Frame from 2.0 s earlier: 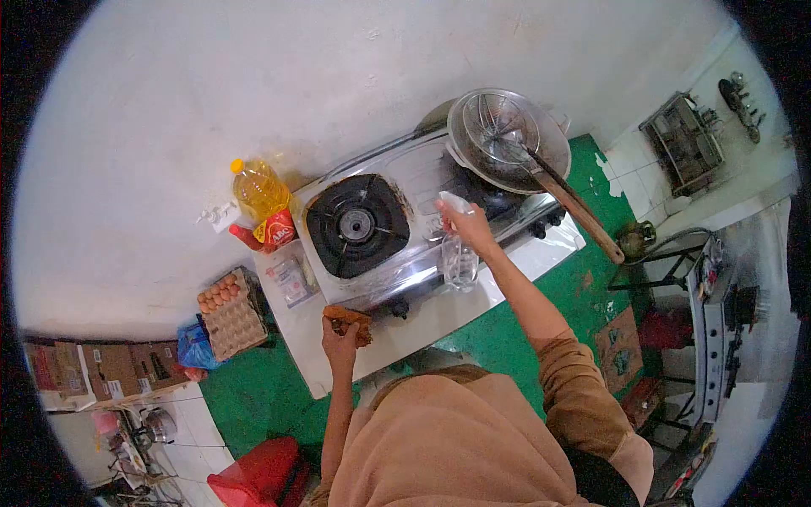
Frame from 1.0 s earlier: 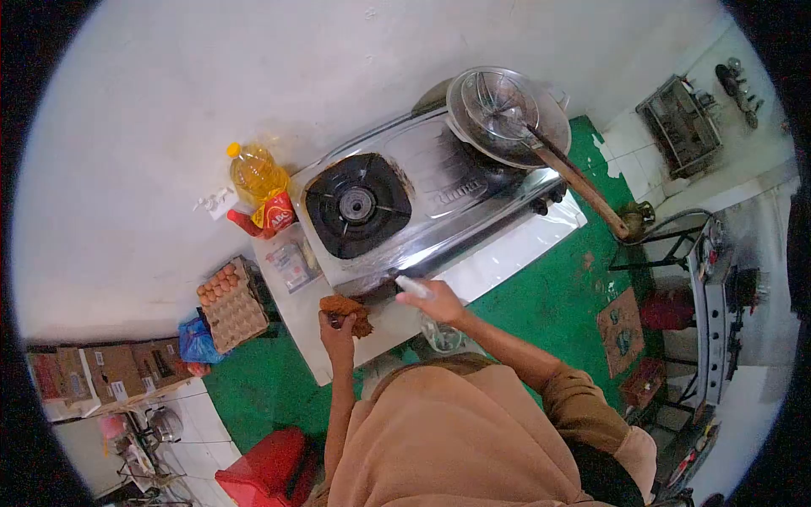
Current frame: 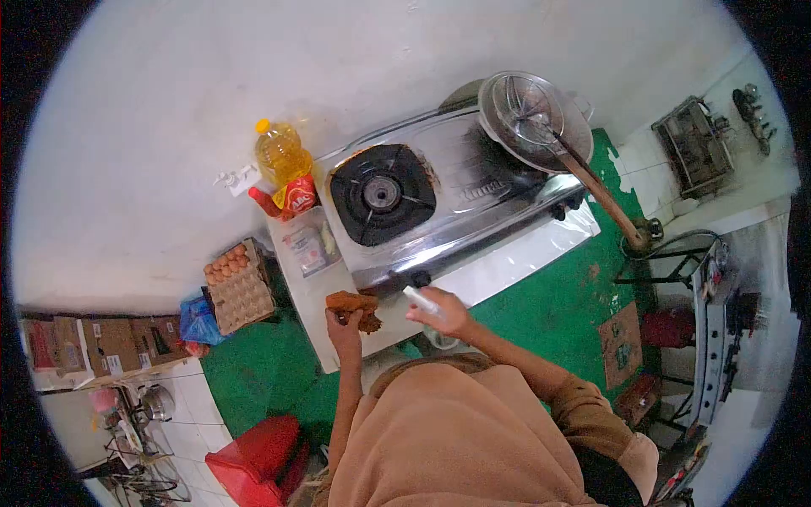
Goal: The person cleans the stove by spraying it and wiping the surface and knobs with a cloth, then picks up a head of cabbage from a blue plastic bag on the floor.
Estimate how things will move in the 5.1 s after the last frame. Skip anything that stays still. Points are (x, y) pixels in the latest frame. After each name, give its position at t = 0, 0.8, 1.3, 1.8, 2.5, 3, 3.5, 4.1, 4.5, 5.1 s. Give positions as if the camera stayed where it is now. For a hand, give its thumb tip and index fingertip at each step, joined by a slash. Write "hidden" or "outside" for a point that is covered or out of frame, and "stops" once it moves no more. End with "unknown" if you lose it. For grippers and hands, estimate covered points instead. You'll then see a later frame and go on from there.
clear spray bottle with white trigger: (435, 323) (349, 320) stops
orange cleaning cloth: (354, 308) (278, 312) (368, 257) (471, 197) (415, 131) (371, 148) (327, 171) (379, 141) (426, 132) (456, 205)
left hand: (360, 309)/(345, 302) (277, 318)/(266, 304) (325, 294)/(331, 267) (394, 281)/(391, 262) (398, 299)/(383, 264) stops
right hand: (408, 316)/(416, 304) (373, 337)/(369, 313) (395, 261)/(393, 249) (459, 213)/(474, 188) (407, 135)/(403, 117) (365, 151)/(365, 147) (322, 173)/(320, 162) (377, 143)/(373, 137) (438, 150)/(421, 136) (467, 226)/(450, 211)

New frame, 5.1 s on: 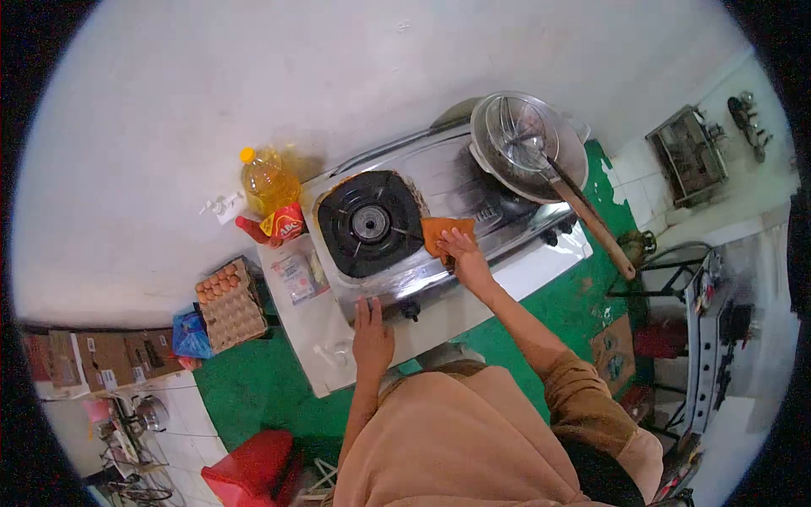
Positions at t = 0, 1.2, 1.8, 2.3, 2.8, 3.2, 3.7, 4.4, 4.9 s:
clear spray bottle with white trigger: (338, 354) (338, 354) (338, 354) (338, 354) (347, 352) (345, 350) (345, 357) (318, 364) (321, 349)
orange cleaning cloth: (446, 234) (441, 300) (402, 285) (392, 329) (537, 243) (474, 265) (432, 309) (451, 292) (409, 324)
left hand: (384, 329)/(375, 300) (313, 394)/(315, 383) (315, 382)/(312, 367) (343, 378)/(317, 348) (360, 361)/(341, 335) (355, 351)/(344, 335) (352, 359)/(348, 342) (332, 363)/(326, 348) (332, 353)/(329, 336)
right hand: (457, 256)/(439, 241) (457, 301)/(454, 293) (393, 304)/(398, 288) (402, 347)/(399, 342) (526, 248)/(543, 236) (468, 283)/(476, 267) (430, 323)/(430, 315) (437, 307)/(453, 292) (406, 326)/(420, 312)

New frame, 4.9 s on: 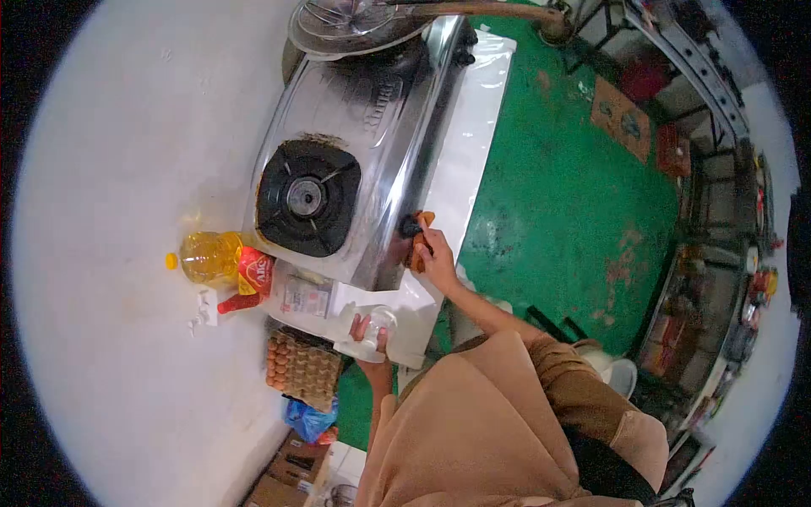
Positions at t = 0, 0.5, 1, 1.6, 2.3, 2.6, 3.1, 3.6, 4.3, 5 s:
clear spray bottle with white trigger: (370, 335) (367, 327) (361, 314) (359, 317) (360, 317) (361, 315) (359, 317) (361, 320) (360, 323) (355, 366)
orange cleaning cloth: (421, 241) (390, 236) (401, 266) (426, 189) (411, 257) (410, 258) (409, 258) (419, 237) (321, 271) (280, 263)
left hand: (383, 329)/(368, 318) (382, 330)/(375, 319) (380, 318)/(371, 304) (380, 316)/(370, 300) (378, 315)/(368, 299) (379, 315)/(369, 299) (377, 315)/(366, 299) (378, 317)/(369, 299) (372, 319)/(355, 304) (358, 361)/(350, 350)
right hand: (419, 245)/(418, 222) (389, 259)/(386, 238) (398, 286)/(400, 265) (430, 210)/(424, 189) (407, 278)/(412, 253) (405, 280)/(414, 255) (406, 280)/(410, 255) (414, 256)/(421, 231) (331, 297)/(313, 278) (258, 260)/(251, 246)

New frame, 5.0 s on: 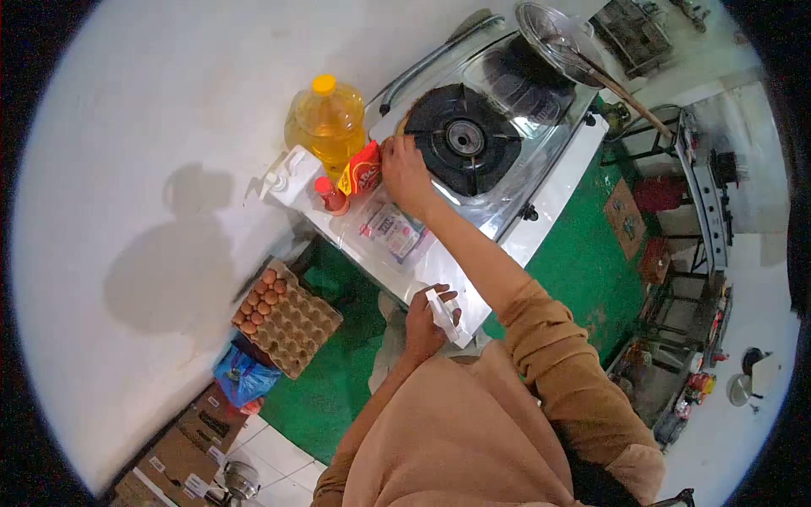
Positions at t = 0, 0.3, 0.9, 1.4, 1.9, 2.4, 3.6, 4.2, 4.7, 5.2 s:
clear spray bottle with white trigger: (444, 317) (438, 316) (406, 301) (405, 299) (366, 291) (385, 304) (451, 312) (454, 282) (447, 271) (439, 285)
orange cleaning cloth: (425, 177) (406, 164) (480, 239) (460, 220) (442, 282) (431, 291) (470, 305) (480, 298) (472, 287) (451, 226)
left hand: (457, 310)/(453, 296) (448, 313)/(441, 294) (422, 306)/(417, 288) (422, 309)/(400, 274) (373, 286)/(372, 271) (394, 303)/(386, 276) (457, 307)/(455, 288) (470, 282)/(464, 267) (460, 270)/(453, 258) (453, 301)/(445, 286)
right hand: (392, 161)/(392, 144) (412, 186)/(402, 166) (493, 261)/(474, 242) (466, 242)/(453, 227) (425, 249)/(425, 265) (418, 264)/(417, 270) (446, 321)/(455, 286) (447, 280)/(461, 266) (436, 273)/(451, 260) (464, 243)/(451, 228)

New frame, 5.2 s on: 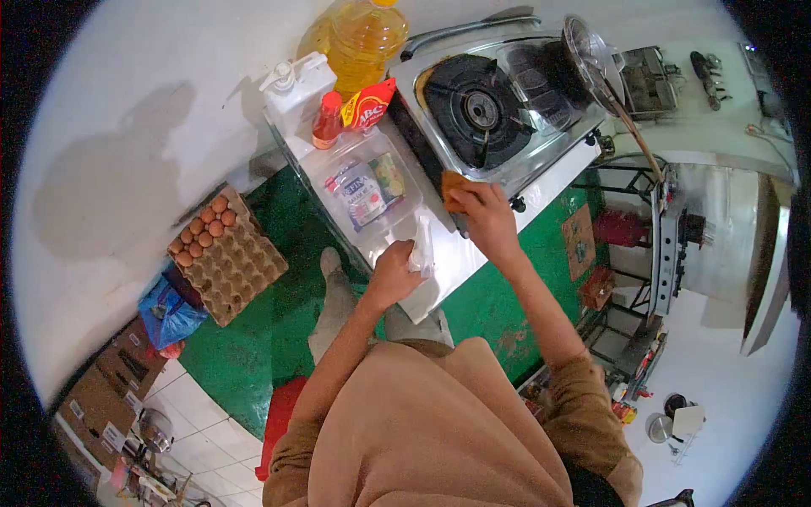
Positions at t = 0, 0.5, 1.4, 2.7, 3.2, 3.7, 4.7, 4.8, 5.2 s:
orange cleaning cloth: (454, 190) (450, 137) (407, 91) (439, 41) (441, 77) (457, 157) (547, 148) (552, 145) (514, 179)
right hand: (462, 211)/(454, 192) (424, 171)/(426, 162) (418, 93)/(405, 84) (444, 52)/(442, 48) (416, 96)/(416, 87) (443, 180)/(445, 157) (550, 168)/(551, 147) (551, 160)/(552, 145) (502, 191)/(512, 173)

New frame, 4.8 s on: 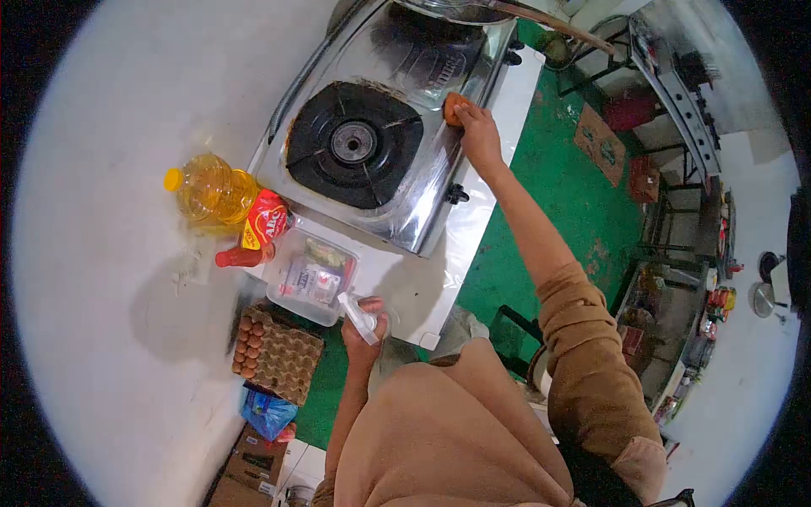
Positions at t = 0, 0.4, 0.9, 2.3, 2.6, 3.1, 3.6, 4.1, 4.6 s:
orange cleaning cloth: (455, 109) (429, 181) (397, 246) (420, 188) (404, 234) (418, 202) (352, 225) (308, 211) (416, 202)
right hand: (465, 126)/(455, 109) (425, 201)/(423, 177) (422, 258)/(402, 240) (433, 220)/(427, 198) (417, 265)/(411, 247) (424, 225)/(420, 202) (358, 246)/(355, 227) (319, 234)/(314, 213) (426, 217)/(417, 199)

